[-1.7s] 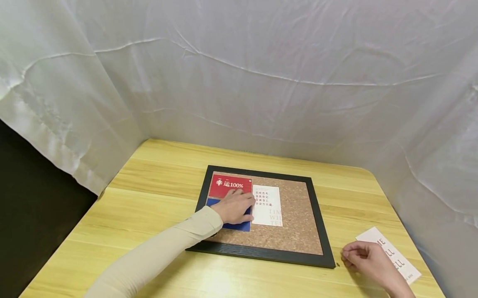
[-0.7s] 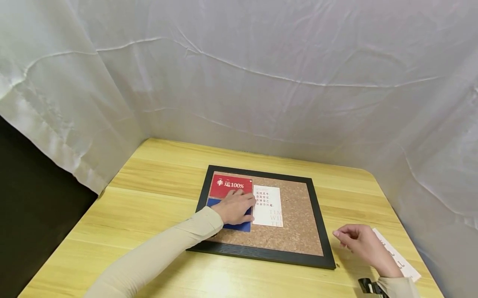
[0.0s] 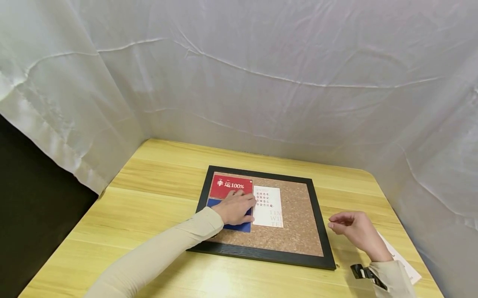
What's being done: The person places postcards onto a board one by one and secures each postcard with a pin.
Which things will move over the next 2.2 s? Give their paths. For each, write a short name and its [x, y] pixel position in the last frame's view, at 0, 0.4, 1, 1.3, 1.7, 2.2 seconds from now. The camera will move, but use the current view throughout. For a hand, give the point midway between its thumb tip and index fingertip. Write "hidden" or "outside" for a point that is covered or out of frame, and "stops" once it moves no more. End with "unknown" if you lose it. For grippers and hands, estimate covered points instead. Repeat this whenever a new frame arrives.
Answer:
small brass thumbtack: [329, 221] [327, 212] [321, 202] [315, 198] [308, 193] hidden
right hand: [330, 222] [328, 213] [322, 204] [317, 200] [309, 195] unknown

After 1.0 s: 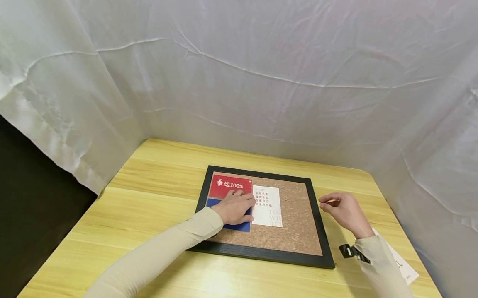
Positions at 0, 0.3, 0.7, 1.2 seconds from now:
small brass thumbtack: [320, 202] [314, 198] [307, 193] hidden
right hand: [321, 204] [316, 200] [308, 195] unknown

